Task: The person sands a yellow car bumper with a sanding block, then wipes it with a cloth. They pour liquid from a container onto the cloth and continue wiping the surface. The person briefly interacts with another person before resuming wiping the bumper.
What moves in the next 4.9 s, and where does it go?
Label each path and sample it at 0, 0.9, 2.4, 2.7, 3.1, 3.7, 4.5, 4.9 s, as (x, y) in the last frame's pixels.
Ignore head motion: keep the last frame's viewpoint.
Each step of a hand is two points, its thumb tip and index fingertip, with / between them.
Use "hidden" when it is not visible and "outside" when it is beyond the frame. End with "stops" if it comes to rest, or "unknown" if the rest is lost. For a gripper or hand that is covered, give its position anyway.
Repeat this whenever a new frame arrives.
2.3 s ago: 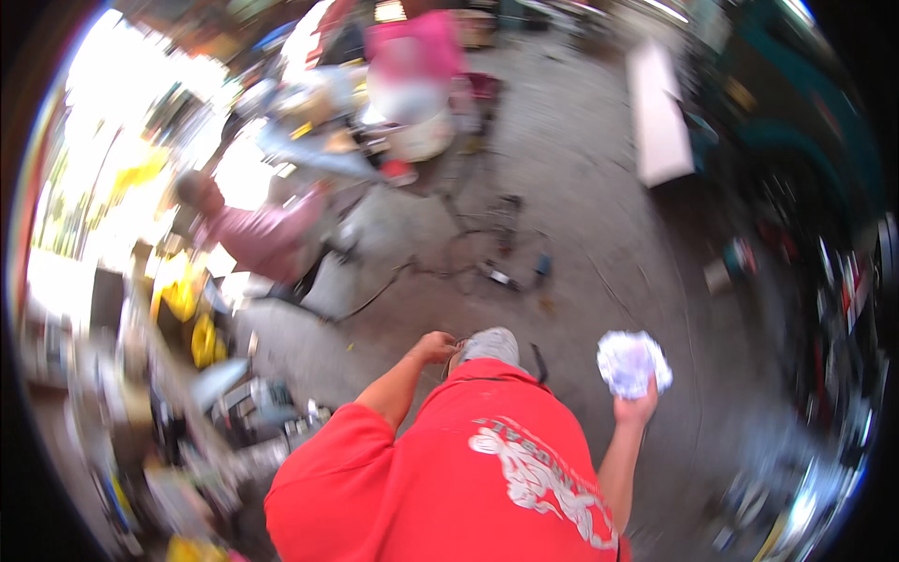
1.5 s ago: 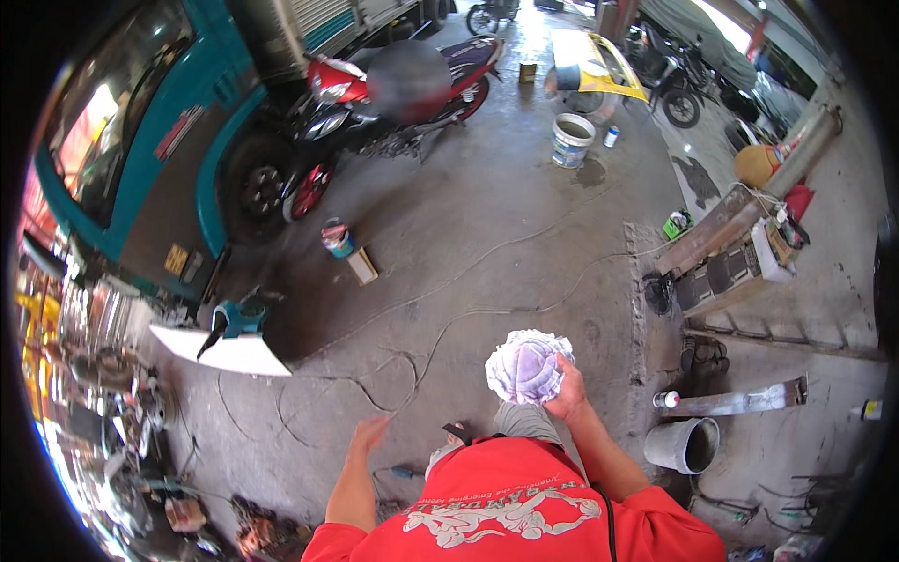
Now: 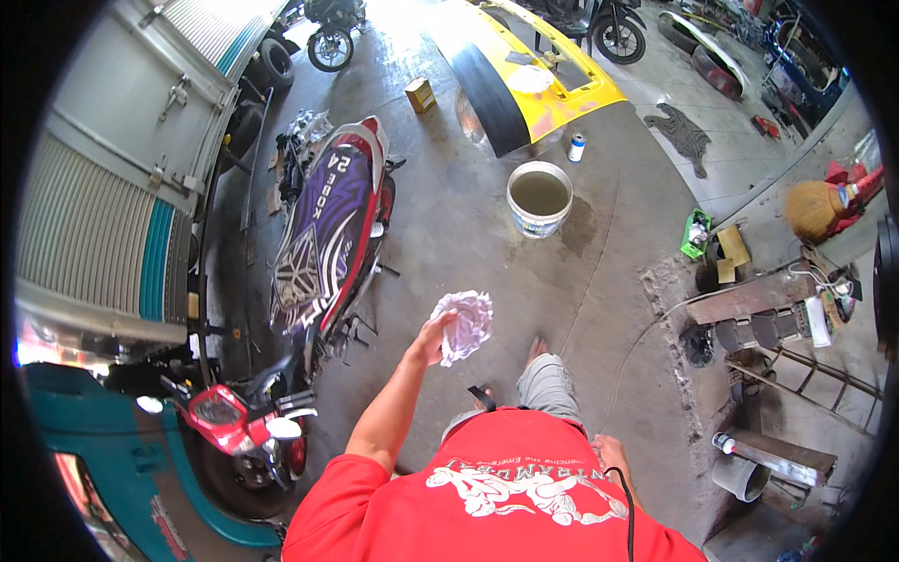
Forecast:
round white cloth pad: (462, 326) (508, 132) (484, 92) (501, 138) (492, 125) (492, 120) (492, 80) (492, 80)
round white cloth pad with blue inner layer: (530, 79) (530, 79) (530, 79) (530, 79) (530, 79) (530, 79) (535, 71) (544, 39)
left hand: (456, 312)/(466, 312) (519, 139)/(517, 118) (500, 91)/(489, 84) (516, 131)/(502, 123) (505, 122)/(491, 115) (507, 116)/(495, 108) (517, 75)/(510, 75) (537, 43)/(540, 47)
right hand: (597, 437)/(594, 439) (598, 192)/(609, 186) (542, 99)/(547, 75) (543, 99)/(547, 74) (543, 98)/(547, 75) (543, 98)/(547, 75) (544, 80)/(549, 76) (574, 51)/(564, 53)

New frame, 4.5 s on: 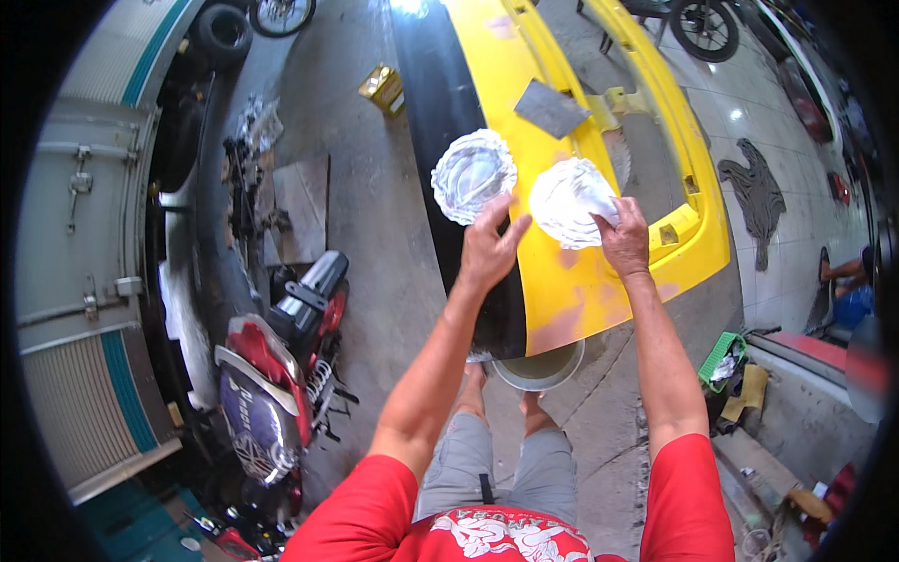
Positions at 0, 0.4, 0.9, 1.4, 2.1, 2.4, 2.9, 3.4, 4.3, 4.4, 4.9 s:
round white cloth pad with blue inner layer: (577, 201) (627, 310) (480, 530) outside outside outside outside outside outside outside outside
left hand: (527, 219)/(513, 197) (601, 293)/(609, 274) (496, 481)/(523, 409) outside outside outside outside outside outside outside outside
right hand: (592, 217)/(606, 199) (696, 338)/(667, 310) (559, 561)/(545, 548) outside outside outside outside outside outside outside outside

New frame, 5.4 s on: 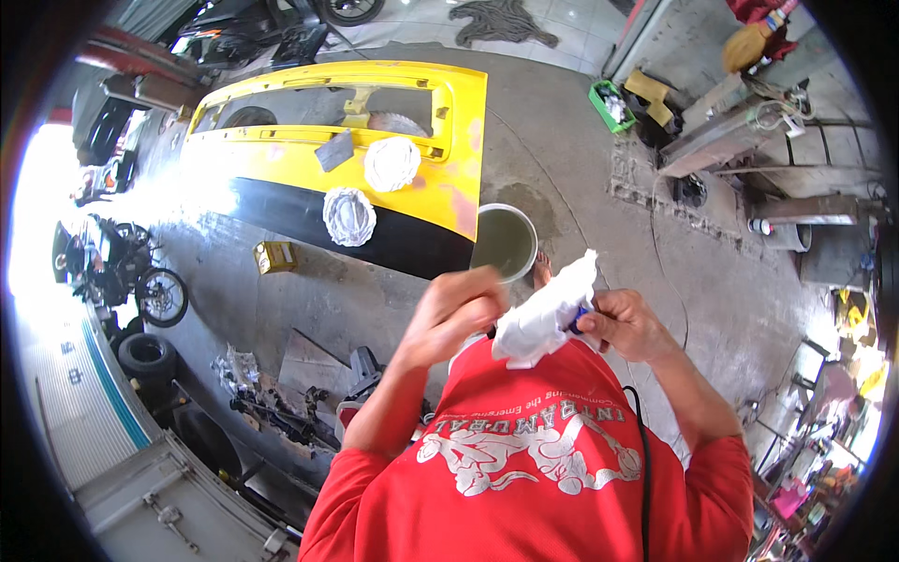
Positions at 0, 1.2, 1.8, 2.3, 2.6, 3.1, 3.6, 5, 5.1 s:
round white cloth pad with blue inner layer: (545, 313) (779, 371) (813, 370) (827, 374) (832, 379) (837, 389) (841, 395) (832, 421) (832, 420)
left hand: (497, 305)/(493, 314) (780, 371)/(773, 369) (815, 368)/(811, 369) (830, 372)/(829, 372) (835, 376)/(834, 375) (839, 388)/(838, 388) (843, 393)/(842, 392) (832, 419)/(831, 419) (832, 419)/(832, 418)
right hand: (580, 321)/(580, 333) (778, 381)/(769, 376) (812, 376)/(809, 372) (827, 381)/(825, 376) (830, 384)/(831, 378) (837, 392)/(833, 390) (840, 397)/(839, 394) (831, 426)/(831, 422) (831, 424)/(830, 420)

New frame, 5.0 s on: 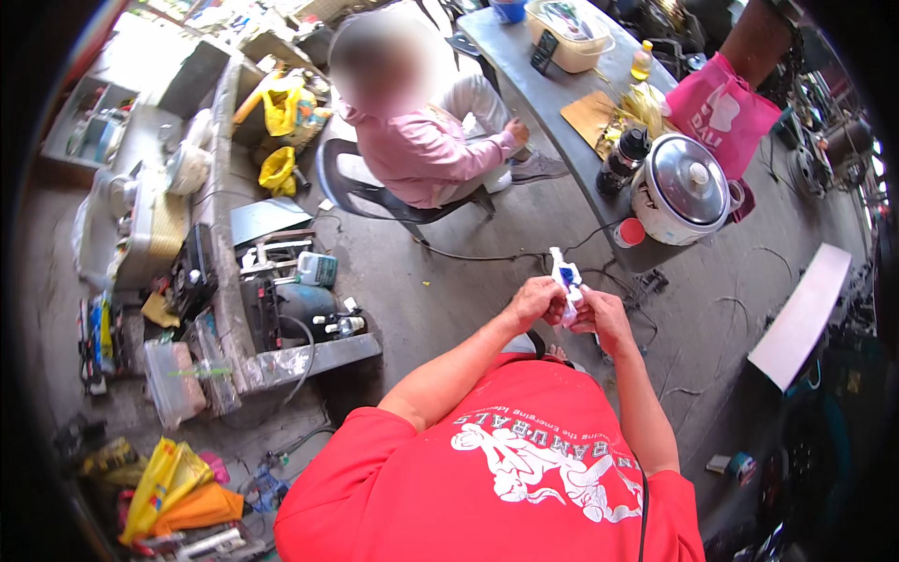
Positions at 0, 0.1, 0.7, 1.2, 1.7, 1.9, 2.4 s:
round white cloth pad with blue inner layer: (566, 285) (560, 276) (552, 261) (557, 261) (556, 265) (562, 265) (570, 266)
left hand: (563, 290)/(564, 297) (558, 281)/(558, 290) (558, 267)/(548, 281) (561, 269)/(557, 279) (551, 263)/(548, 270) (554, 258)/(547, 272) (561, 270)/(556, 286)
right hand: (584, 289)/(576, 305) (576, 279)/(570, 295) (562, 268)/(559, 274) (566, 274)/(564, 289) stops

